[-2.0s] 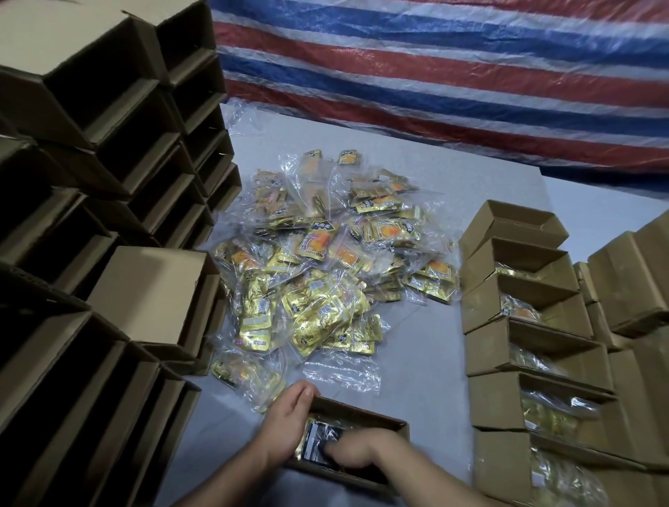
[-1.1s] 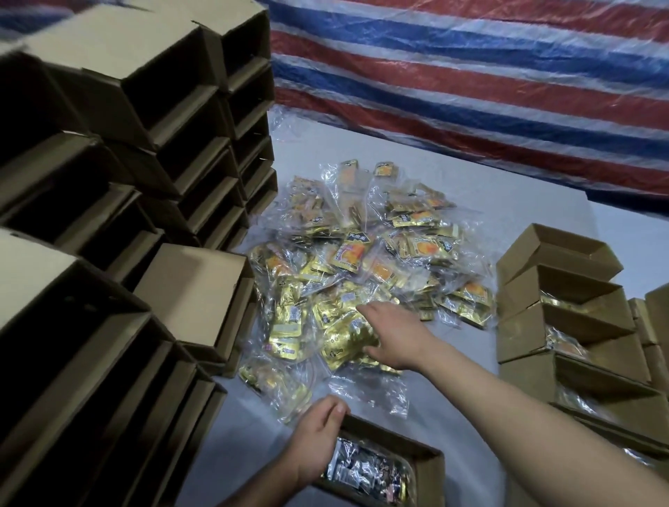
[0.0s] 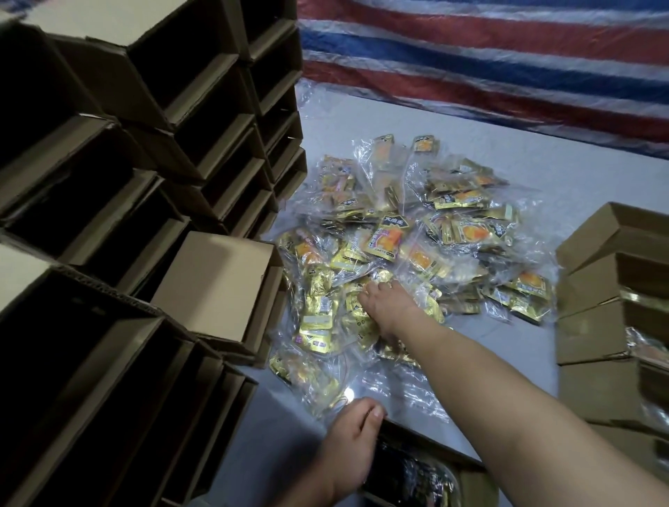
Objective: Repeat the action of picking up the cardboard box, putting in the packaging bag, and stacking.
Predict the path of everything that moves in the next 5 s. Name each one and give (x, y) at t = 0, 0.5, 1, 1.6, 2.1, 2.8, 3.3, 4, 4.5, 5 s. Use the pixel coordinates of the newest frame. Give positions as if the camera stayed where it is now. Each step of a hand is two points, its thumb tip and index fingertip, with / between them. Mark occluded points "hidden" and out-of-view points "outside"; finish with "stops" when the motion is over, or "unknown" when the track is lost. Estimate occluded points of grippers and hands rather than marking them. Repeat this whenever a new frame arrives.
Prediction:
open cardboard box: (423, 476) (415, 467) (427, 471) (420, 487) (402, 481) (418, 490) (421, 488) (427, 488) (423, 489) (425, 482)
bag of gold snack packets: (385, 314) (381, 308) (387, 315) (524, 380) outside outside (410, 497) outside (419, 500) (420, 498)
left hand: (379, 404)/(386, 419) (377, 403)/(383, 413) (379, 406)/(386, 422) (377, 405)/(384, 425) (377, 407)/(386, 429) stops
right hand: (387, 330)/(364, 294) (360, 328)/(362, 275) (388, 332)/(385, 301) (505, 365)/(472, 354) outside/(444, 435) outside/(408, 473) (421, 501)/(417, 467) (414, 488)/(419, 489) (395, 476)/(402, 477) (416, 467)/(425, 475)

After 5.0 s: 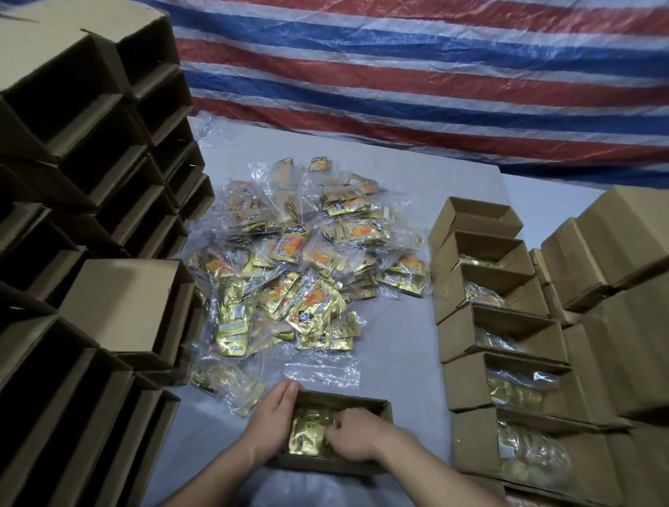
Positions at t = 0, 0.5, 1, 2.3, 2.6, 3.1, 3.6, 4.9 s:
open cardboard box: (334, 433) (332, 433) (358, 434) (517, 214) (536, 206) (525, 223) (522, 227) (526, 231)
bag of gold snack packets: (319, 433) (527, 218) stops
left hand: (294, 384)/(301, 402) (297, 383)/(301, 402) (320, 379)/(325, 386) (462, 188)/(466, 194) (484, 182)/(484, 187) (485, 205)/(486, 207) (491, 205)/(484, 212) (367, 171)/(375, 184)
right hand: (326, 422)/(338, 430) (372, 399)/(384, 372) (406, 412)/(400, 419) (576, 196)/(568, 195) (591, 196)/(585, 192) (579, 213)/(568, 206) (574, 217)/(566, 210) (453, 170)/(452, 164)

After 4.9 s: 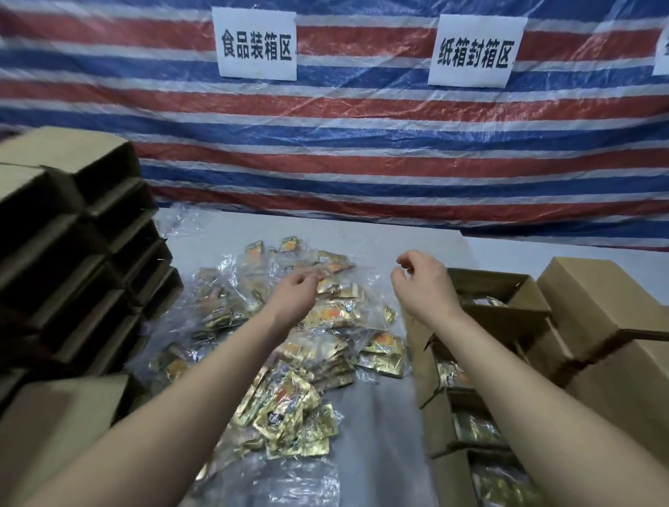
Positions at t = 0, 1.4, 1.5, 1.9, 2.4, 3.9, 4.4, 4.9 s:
open cardboard box: hidden hidden hidden hidden (16, 430) outside outside outside
left hand: (315, 273)/(324, 283) outside outside outside (42, 381)/(59, 325) outside stops
right hand: (397, 263)/(398, 255) outside outside outside (232, 290)/(172, 252) outside (285, 451)/(279, 389) (302, 422)/(264, 387)

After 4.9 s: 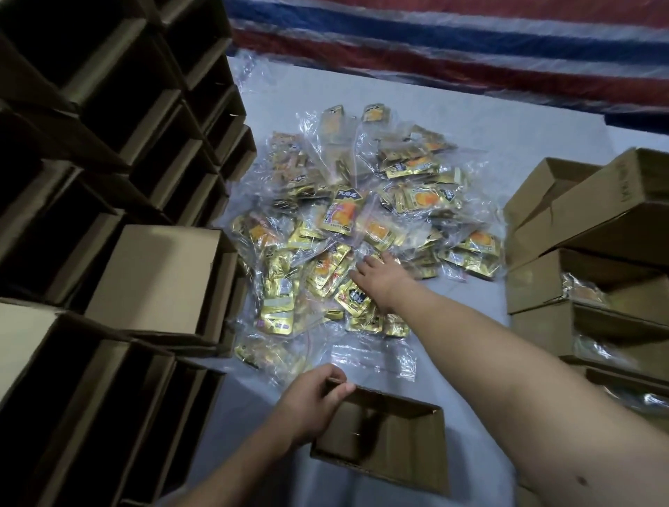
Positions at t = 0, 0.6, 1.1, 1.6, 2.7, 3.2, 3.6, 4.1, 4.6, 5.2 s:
open cardboard box: (382, 437) (381, 437) (381, 436) (382, 441) (384, 441) (362, 447) (385, 445) (392, 441) (393, 440) (395, 434)
bag of gold snack packets: (366, 290) (370, 293) (370, 295) (389, 303) (471, 377) (414, 494) (356, 461) (359, 442) (369, 441) (379, 426)
left hand: (350, 383)/(345, 386) (350, 384)/(344, 388) (351, 383)/(344, 385) (350, 383)/(344, 386) (351, 384)/(346, 389) (353, 386)/(349, 391) (354, 386)/(351, 393) (358, 385)/(360, 395) (360, 384)/(360, 390) (360, 381)/(362, 389)
right hand: (386, 305)/(348, 266) (384, 298)/(357, 280) (375, 324)/(337, 311) (375, 298)/(378, 270) (453, 324)/(446, 311) (378, 410)/(388, 369) (352, 448)/(332, 423) (371, 438)/(350, 404) (365, 453)/(363, 429) (357, 424)/(358, 433)

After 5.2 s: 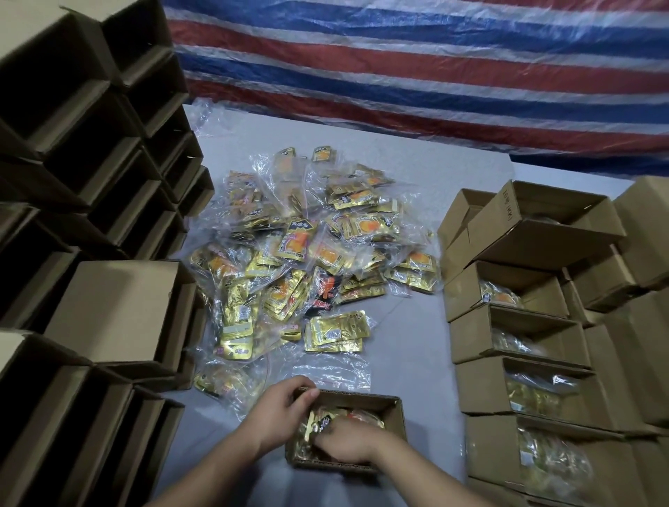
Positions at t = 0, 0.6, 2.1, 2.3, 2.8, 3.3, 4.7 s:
bag of gold snack packets: (337, 332) (337, 332) (330, 338) (335, 335) (392, 325) (377, 366) (339, 437)
right hand: (316, 435)/(318, 446) (323, 424)/(334, 432) (331, 354)/(331, 319) (333, 350)/(336, 324) (381, 314)/(390, 298) (357, 389)/(377, 334) (337, 429)/(348, 440)

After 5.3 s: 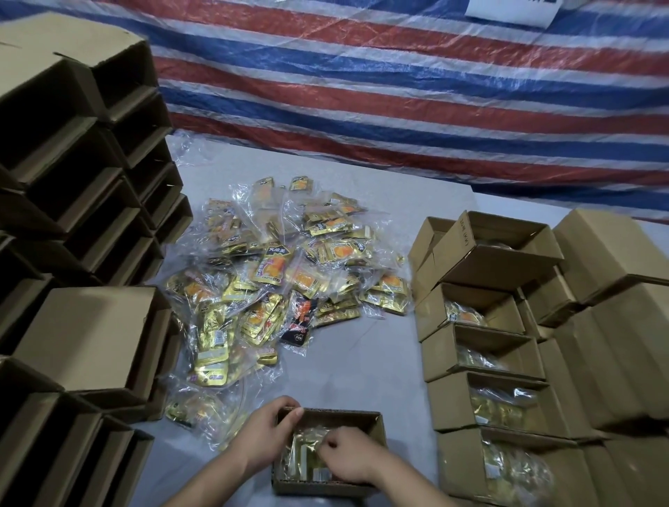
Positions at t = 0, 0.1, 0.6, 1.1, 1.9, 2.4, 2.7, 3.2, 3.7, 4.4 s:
open cardboard box: (329, 453) (329, 453) (326, 443) (335, 417) (499, 293) (501, 285) (492, 288) (496, 293) (503, 294) (503, 294)
bag of gold snack packets: (314, 456) (313, 457) (518, 285) (518, 285) (518, 285) (518, 285) (518, 285) (518, 285) hidden hidden
left hand: (301, 411)/(301, 420) (301, 414)/(300, 420) (300, 408)/(287, 399) (296, 384)/(304, 398) (480, 271)/(485, 263) (485, 272)/(490, 260) (483, 273)/(487, 264) (506, 258)/(470, 262) (438, 242)/(438, 252) (251, 221)/(263, 221)
right hand: (320, 443)/(331, 462) (315, 448)/(321, 464) (371, 409)/(382, 381) (393, 394)/(391, 395) (591, 280)/(580, 284) (583, 273)/(571, 263) (566, 280)/(559, 268) (568, 271)/(568, 269) (509, 227)/(503, 228) (293, 207)/(286, 219)

